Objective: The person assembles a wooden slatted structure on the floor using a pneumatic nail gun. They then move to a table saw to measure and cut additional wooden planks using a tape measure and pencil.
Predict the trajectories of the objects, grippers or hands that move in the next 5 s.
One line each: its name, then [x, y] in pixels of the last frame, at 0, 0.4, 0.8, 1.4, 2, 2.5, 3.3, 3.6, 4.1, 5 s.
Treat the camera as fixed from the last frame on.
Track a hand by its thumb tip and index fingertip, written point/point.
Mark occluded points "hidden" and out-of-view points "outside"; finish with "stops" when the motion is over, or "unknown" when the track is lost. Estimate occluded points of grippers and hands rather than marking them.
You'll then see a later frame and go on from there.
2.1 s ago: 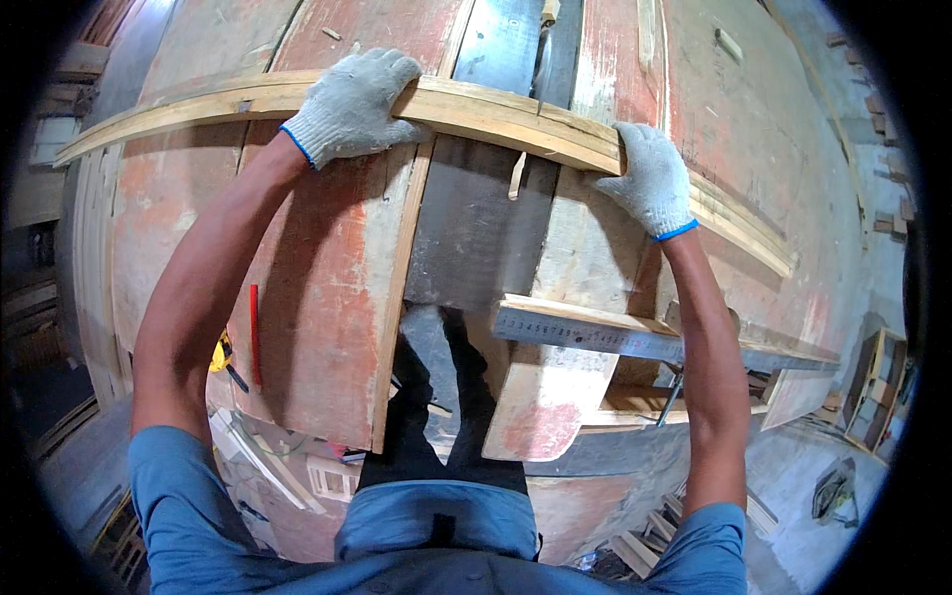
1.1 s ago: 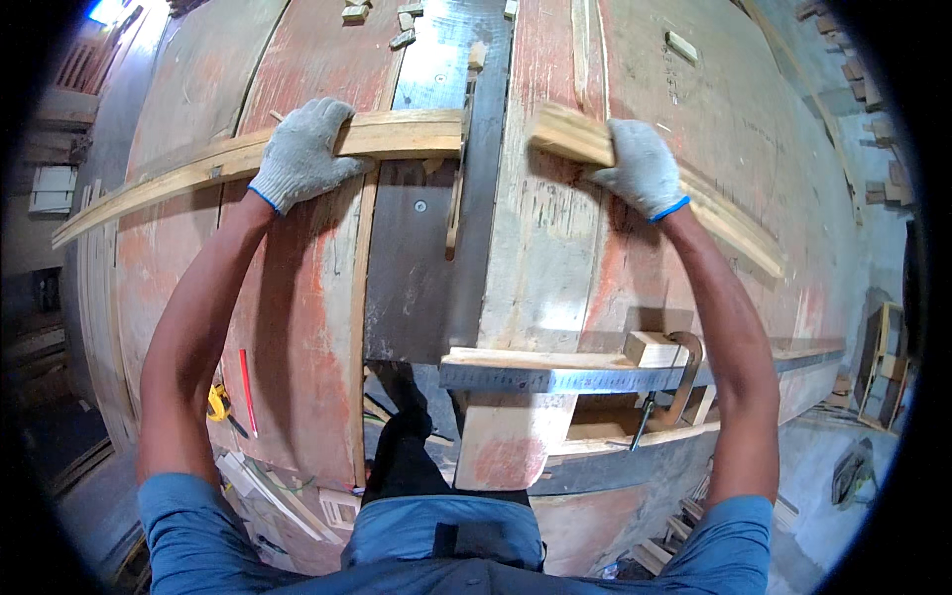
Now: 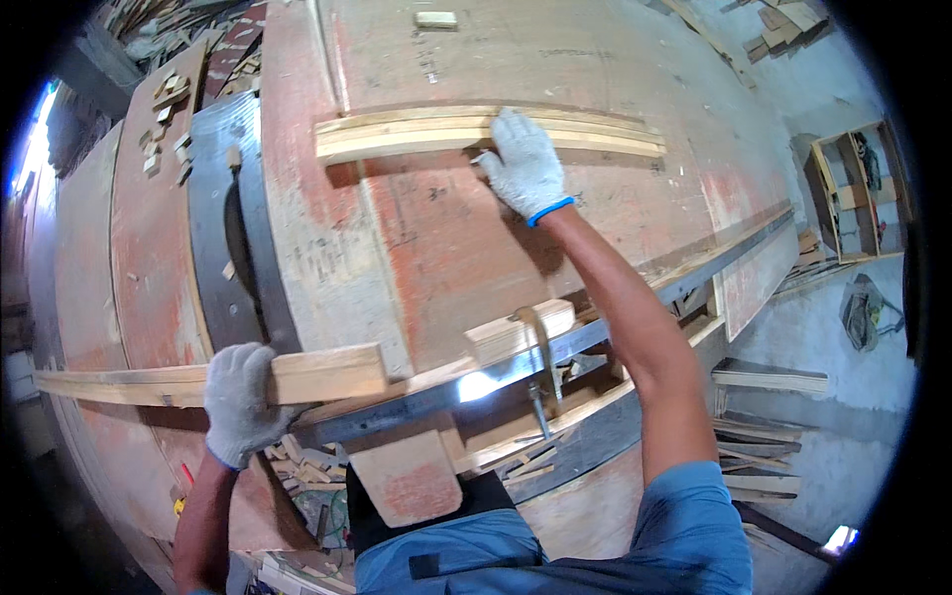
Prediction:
bundle of long wooden planks: [171, 387] [281, 332] [285, 325] [262, 335] [278, 347] [267, 352] [283, 350] [307, 350] [325, 337] [347, 326]
single short wooden plank: [491, 141] [499, 140] [496, 138] [495, 158] [505, 168] [392, 263] [387, 271] [413, 269] stops
left hand: [290, 393]/[271, 354] [427, 316]/[407, 272] [422, 302]/[405, 260] [444, 296]/[418, 267] [497, 300]/[474, 275] [485, 295]/[477, 268] [495, 284]/[483, 251] [469, 303]/[473, 254] stops
right hand: [483, 151]/[497, 121] [510, 158]/[523, 134] [515, 155]/[523, 132] [521, 167]/[524, 145] [536, 188]/[533, 153] [419, 271]/[406, 242] [364, 256]/[373, 259] [507, 166]/[499, 164] [578, 212]/[566, 210] [574, 227]/[553, 223]

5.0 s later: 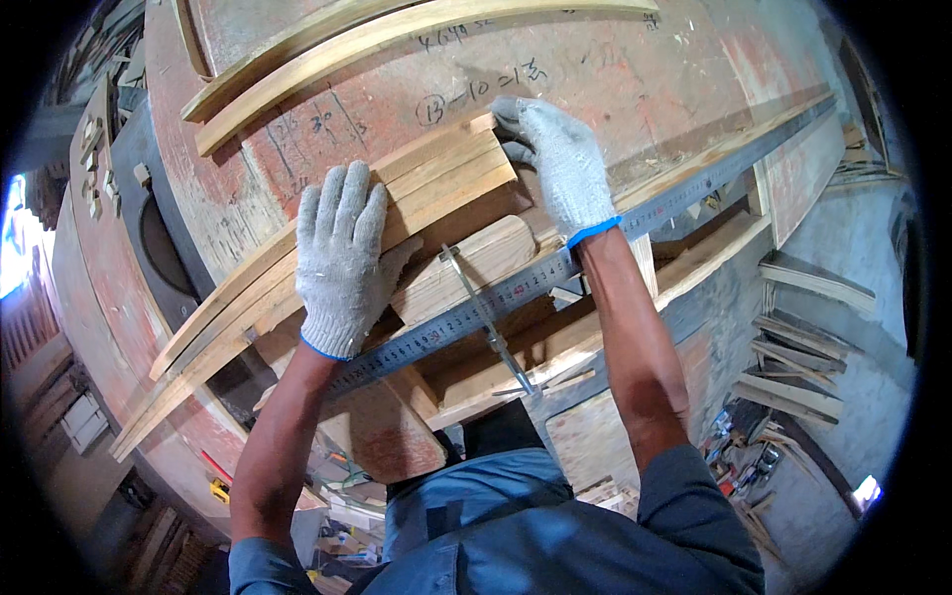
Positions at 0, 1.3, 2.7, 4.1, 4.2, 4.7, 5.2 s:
bundle of long wooden planks: [253, 312] [256, 311] [273, 290] [264, 304] stops
single short wooden plank: [305, 231] [307, 226] [312, 211] [309, 216] stops
left hand: [404, 245]/[379, 187] [401, 244]/[379, 187] [370, 177]/[364, 169] [377, 176]/[368, 167] [374, 177]/[365, 170] [377, 174]/[369, 168] [382, 171]/[373, 168]
right hand: [524, 111]/[499, 110] [523, 112]/[502, 103] [457, 245]/[461, 186] [459, 240]/[461, 182] stops

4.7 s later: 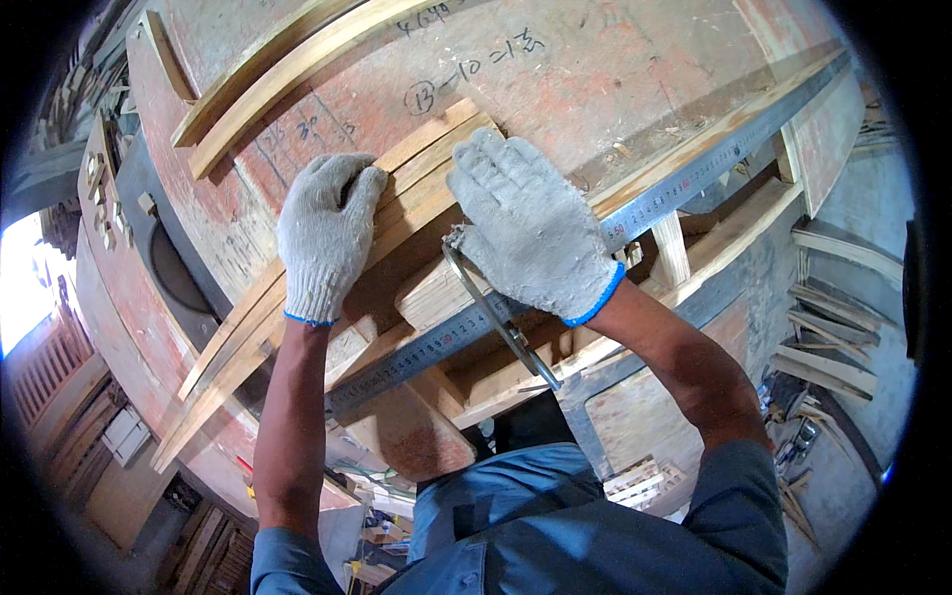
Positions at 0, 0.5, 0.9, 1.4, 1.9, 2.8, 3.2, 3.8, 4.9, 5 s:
bundle of long wooden planks: [274, 320] [272, 321] [269, 321] [246, 358] [246, 349] [272, 315] [293, 294] [251, 334] [226, 326] [226, 325]
single short wooden plank: [312, 226] [308, 229] [306, 233] [291, 261] [271, 278] [378, 152] [412, 130] [344, 186] [313, 172] [312, 173]
left hand: [372, 175]/[365, 169] [377, 171]/[370, 167] [380, 172]/[372, 164] [394, 164]/[386, 169] [412, 153]/[410, 150] [289, 446]/[265, 433] [292, 404]/[255, 382] [342, 253]/[299, 218] [211, 380]/[175, 360] [210, 379]/[175, 358]
right hand: [465, 237]/[461, 175] [464, 232]/[457, 174] [471, 228]/[462, 174] [345, 270]/[302, 210] [304, 329]/[274, 282] [475, 175]/[413, 121] [496, 141]/[447, 95] [373, 249]/[300, 204] [340, 237]/[277, 203] [337, 237]/[275, 202]

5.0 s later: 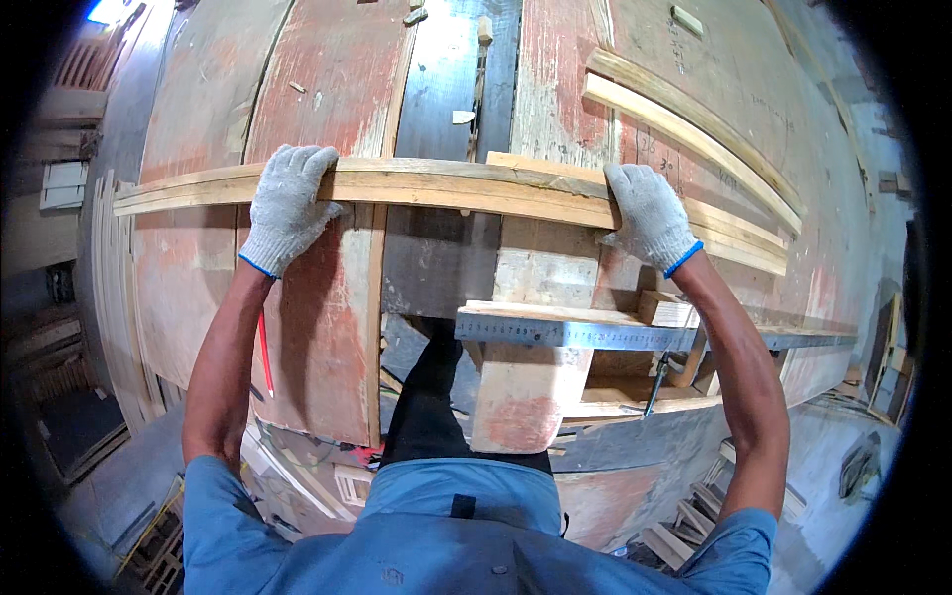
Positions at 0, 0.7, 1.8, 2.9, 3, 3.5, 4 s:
bundle of long wooden planks: [454, 186] [449, 188] [445, 170] [443, 159] [446, 157] [443, 150] [444, 142]
single short wooden plank: [654, 190] [642, 187] [647, 174] [642, 166] [643, 166] [642, 157] [644, 151]
left hand: [330, 207]/[333, 150] [320, 210]/[320, 150] [324, 191]/[324, 138] [329, 177]/[326, 126] [330, 174]/[326, 124] [326, 168]/[326, 116] [329, 159]/[328, 111]
right hand: [607, 227]/[610, 171] [596, 224]/[600, 173] [607, 206]/[598, 152] [613, 178]/[601, 142] [614, 178]/[602, 144] [603, 186]/[600, 140] [601, 188]/[601, 133]

